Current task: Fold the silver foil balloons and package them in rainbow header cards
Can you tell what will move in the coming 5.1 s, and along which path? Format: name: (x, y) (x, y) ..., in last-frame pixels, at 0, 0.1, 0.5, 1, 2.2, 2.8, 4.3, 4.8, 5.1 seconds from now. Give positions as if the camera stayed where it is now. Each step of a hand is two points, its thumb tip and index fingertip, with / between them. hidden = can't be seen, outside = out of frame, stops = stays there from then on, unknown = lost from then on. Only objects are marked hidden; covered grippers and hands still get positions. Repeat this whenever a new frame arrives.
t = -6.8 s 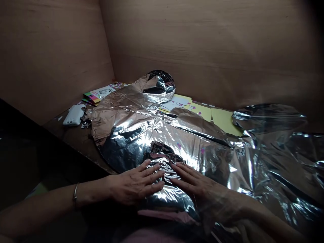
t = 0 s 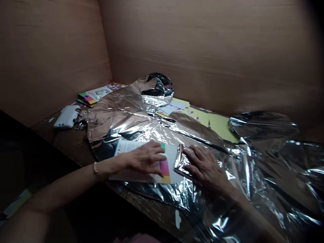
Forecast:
folded silver foil balloon: (188, 164) (188, 164) (189, 165) (186, 166) (184, 166) (181, 166) (177, 169) (171, 164) (169, 164)
rainbow header card balloon package: (144, 162) (145, 162) (147, 160) (147, 160) (143, 159) (139, 158) (137, 161) stops
left hand: (160, 172)/(159, 162) (172, 184)/(167, 169) (179, 185)/(170, 170) (180, 188)/(168, 172) (178, 189)/(162, 171) (177, 181)/(163, 170) (180, 198)/(162, 177) (175, 166)/(167, 155) (140, 156)/(138, 142)

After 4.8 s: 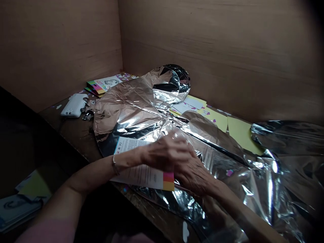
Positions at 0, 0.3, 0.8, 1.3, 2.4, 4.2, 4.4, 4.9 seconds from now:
folded silver foil balloon: (181, 169) (179, 169) (181, 172) (180, 177) (175, 176) (180, 160) (176, 161) (173, 159)
rainbow header card balloon package: (144, 164) (143, 163) (142, 164) (142, 167) (150, 156) (168, 124) stops
left hand: (189, 175)/(179, 160) (148, 156)/(146, 140) (147, 167)/(148, 143) (148, 170)/(149, 146) (149, 155)/(153, 139) (184, 142)/(177, 130) (184, 140)/(181, 134) (182, 146)/(181, 139)
right hand: (169, 170)/(163, 158) (167, 169)/(162, 160) (171, 174)/(164, 160) (173, 180)/(158, 175) (163, 179)/(151, 174) (167, 141)/(165, 147) (173, 142)/(166, 147) (172, 148)/(166, 150)

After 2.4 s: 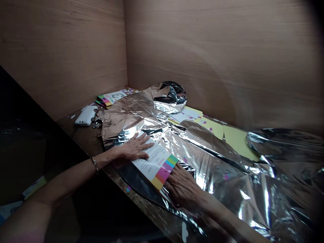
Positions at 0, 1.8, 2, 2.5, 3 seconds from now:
folded silver foil balloon: (173, 177) (178, 163) (174, 163) (172, 161) (168, 158)
rainbow header card balloon package: (151, 159) (166, 130) (169, 130) (167, 131) (166, 133)
left hand: (150, 158)/(154, 144) (178, 144)/(174, 135) (179, 143)/(178, 138) (177, 148)/(178, 142) (167, 147)/(169, 142)
right hand: (162, 178)/(152, 176) (166, 146)/(165, 151) (171, 146)/(165, 151) (170, 151)/(165, 153) (172, 169)/(164, 154)

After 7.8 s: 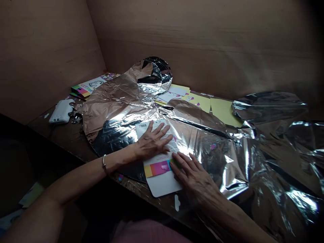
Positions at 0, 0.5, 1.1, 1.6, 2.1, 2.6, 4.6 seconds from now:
rainbow header card balloon package: (159, 159) (156, 163) (156, 156) (155, 156) (145, 170) (168, 149) (148, 171)
left hand: (172, 152)/(174, 142) (155, 218)/(158, 186) (151, 184)/(159, 179) (155, 192)/(155, 174) (137, 211)/(149, 197) (180, 115)/(177, 130) (168, 133)/(165, 133)
right hand: (179, 177)/(168, 163) (170, 192)/(165, 176) (182, 184)/(169, 174) (171, 174)/(169, 167) (169, 198)/(164, 181) (212, 138)/(200, 143) (176, 138)/(174, 135)

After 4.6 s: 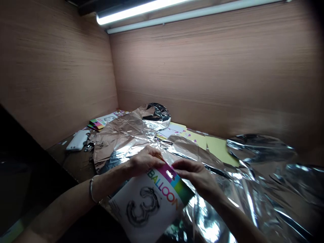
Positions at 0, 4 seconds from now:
unfolded silver foil number balloon: (296, 199) outside
left hand: (167, 167)/(166, 167) (185, 167)/(182, 173)
right hand: (174, 173)/(174, 170) outside

